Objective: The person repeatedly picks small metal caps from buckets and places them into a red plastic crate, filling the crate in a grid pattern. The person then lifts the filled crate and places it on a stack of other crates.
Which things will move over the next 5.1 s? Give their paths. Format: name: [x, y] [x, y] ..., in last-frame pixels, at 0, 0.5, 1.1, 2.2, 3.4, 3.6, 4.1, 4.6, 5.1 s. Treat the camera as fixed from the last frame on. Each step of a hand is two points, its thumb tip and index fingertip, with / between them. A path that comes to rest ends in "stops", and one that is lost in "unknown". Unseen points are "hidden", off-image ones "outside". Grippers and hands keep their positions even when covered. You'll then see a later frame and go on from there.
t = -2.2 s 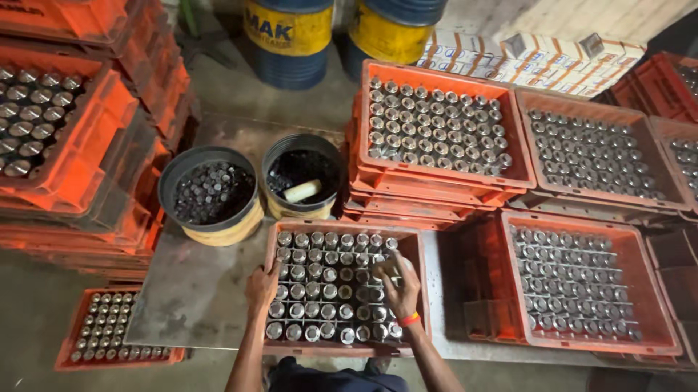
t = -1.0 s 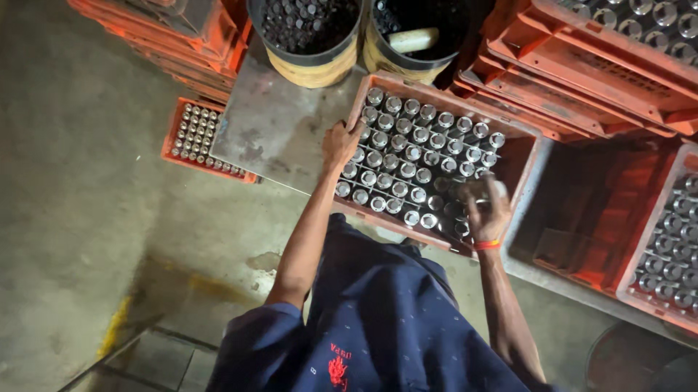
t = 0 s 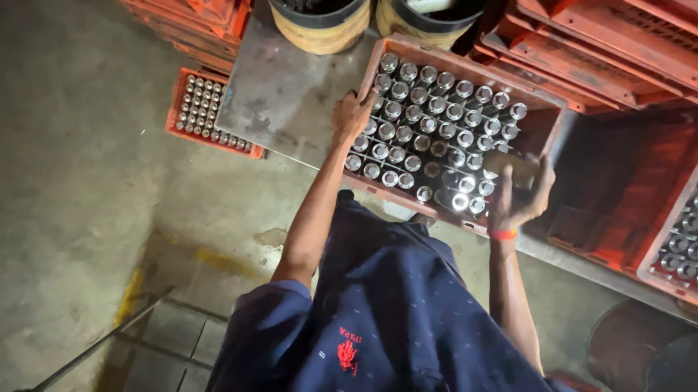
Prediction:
off-white plastic cylinder: [510, 168] [495, 189] [492, 205] [415, 189] [486, 137] [450, 123] [463, 107] [499, 85] [480, 81]
left hand: [380, 85]/[362, 100] [382, 84]/[364, 101] [383, 86]/[366, 100] [359, 137]/[345, 125] [356, 134]/[348, 127] [354, 135]/[346, 127] [348, 135]/[338, 125] stops
right hand: [494, 170]/[522, 155] [483, 194]/[504, 176] [471, 209]/[493, 195] [423, 196]/[429, 183] [463, 143]/[487, 125] [451, 134]/[463, 112] [458, 112]/[477, 91] [479, 92]/[506, 70] [480, 83]/[497, 58]

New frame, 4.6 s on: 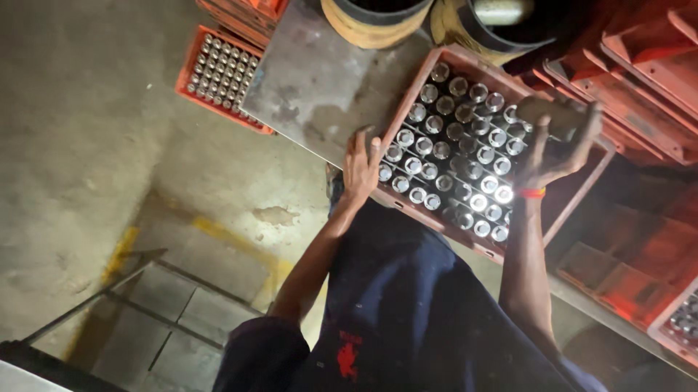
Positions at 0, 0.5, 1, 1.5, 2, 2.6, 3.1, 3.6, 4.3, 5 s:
off-white plastic cylinder: [549, 115] [527, 105] [543, 114] [525, 78] [479, 101] [488, 119] [452, 140] [437, 167] [442, 184] [459, 190]
left hand: [376, 139]/[369, 126] [374, 139]/[368, 129] [373, 139]/[367, 129] [376, 141]/[372, 130] [383, 142]/[380, 131] [380, 139]/[377, 126] [384, 138]/[380, 125] stops
right hand: [525, 118]/[561, 101] [526, 106]/[551, 84] [541, 111]/[558, 96] [502, 80]/[529, 60] [479, 102]/[505, 79] [474, 121]/[495, 102] [451, 142]/[469, 124] [435, 166]/[451, 152] [428, 195]/[443, 179] [440, 199]/[462, 185]

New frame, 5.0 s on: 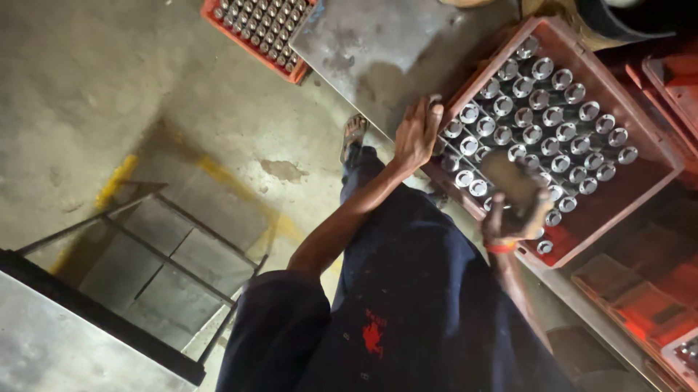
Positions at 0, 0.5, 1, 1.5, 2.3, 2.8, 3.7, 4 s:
off-white plastic cylinder: [510, 181] [459, 159] [501, 138] [499, 116] [540, 84] [579, 65] [574, 43] [591, 65]
right hand: [486, 186]/[517, 177] [451, 162]/[464, 148] [481, 149]/[501, 132] [488, 125]/[510, 101] [539, 93]/[584, 70] [560, 69]/[609, 43] [569, 36]/[611, 3] [577, 53]/[620, 25]

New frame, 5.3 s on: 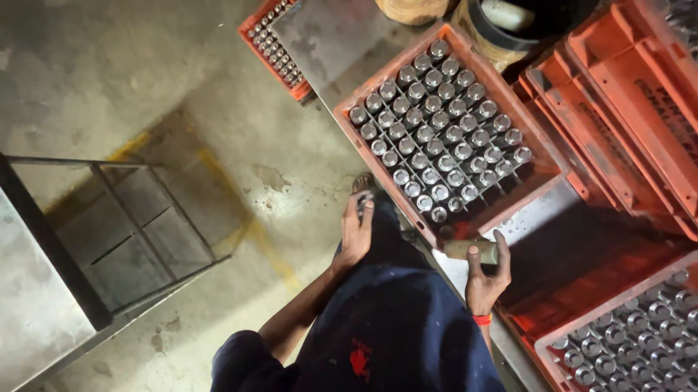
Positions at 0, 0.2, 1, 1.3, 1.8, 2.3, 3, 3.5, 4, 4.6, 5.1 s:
dull red crate of metal parts: [449, 136] [449, 136] [449, 136] [447, 162] [427, 156] [405, 158] [496, 247] [677, 384] outside outside outside
off-white plastic cylinder: [470, 250] [483, 234] [425, 13] outside outside stops
left hand: [369, 201]/[367, 191] [389, 201]/[384, 188] [434, 38]/[436, 6] outside [389, 91]/[380, 81] [383, 83]/[383, 85] [412, 139]/[415, 139] [578, 264]/[571, 237] [614, 314]/[607, 291] [549, 242]/[557, 214] [503, 240]/[518, 229]
right hand: [473, 245]/[497, 231] [478, 233]/[505, 220] [526, 214]/[561, 231] [512, 211]/[507, 227] [496, 202]/[490, 216] [461, 211]/[452, 219] [586, 314]/[565, 333] outside outside outside outside

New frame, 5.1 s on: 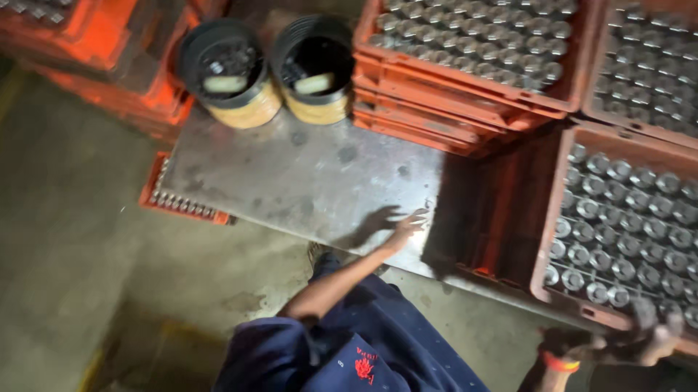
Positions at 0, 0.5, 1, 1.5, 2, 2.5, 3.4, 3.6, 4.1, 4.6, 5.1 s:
bright red crate of metal parts: [174, 194] [174, 194] [174, 194] [174, 194] [174, 194] [198, 195] [207, 222] [206, 234] [168, 299] [200, 271] [328, 223]
left hand: [434, 219]/[439, 204] [255, 315]/[258, 315] [213, 332]/[214, 333] [153, 287]/[159, 285] [139, 322]/[144, 323] [167, 276]/[168, 275] [216, 190]/[211, 189] [213, 206]/[212, 211] [141, 285]/[141, 301] [135, 266]/[138, 265] [272, 183]/[265, 193]
right hand: [584, 309]/[597, 298] [340, 289]/[339, 259] [243, 295]/[237, 269] [191, 247]/[191, 236] [198, 233]/[202, 228] [214, 193]/[219, 186] [226, 246]/[231, 245] [227, 254]/[231, 255] [231, 289]/[231, 295] [284, 246]/[283, 254] [402, 216]/[410, 241]

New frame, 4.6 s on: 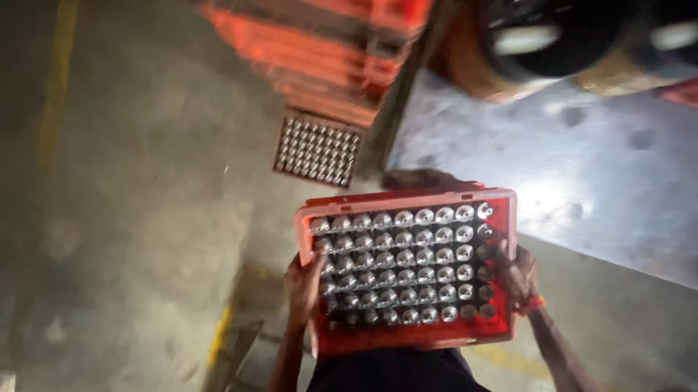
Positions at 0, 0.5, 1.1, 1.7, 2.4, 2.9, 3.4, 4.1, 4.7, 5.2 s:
bright red crate of metal parts: [406, 270] [572, 216] [605, 203] [588, 192] [584, 189] [583, 191] [584, 187] [581, 188] [580, 190] [572, 182]
left hand: [321, 259]/[314, 254] [487, 165]/[460, 173] [523, 144]/[496, 162] [514, 122]/[486, 134] [514, 122]/[487, 130] [511, 123]/[485, 130] [511, 123]/[485, 128] [505, 123]/[480, 132] [503, 125]/[478, 132] [495, 124]/[465, 138]
right hand: [503, 243]/[492, 249] [657, 209]/[650, 235] [690, 190]/[682, 213] [681, 174]/[652, 190] [681, 173]/[654, 187] [674, 175]/[649, 190] [685, 174]/[655, 184] [678, 174]/[649, 186] [681, 175]/[654, 187] [675, 176]/[649, 186]

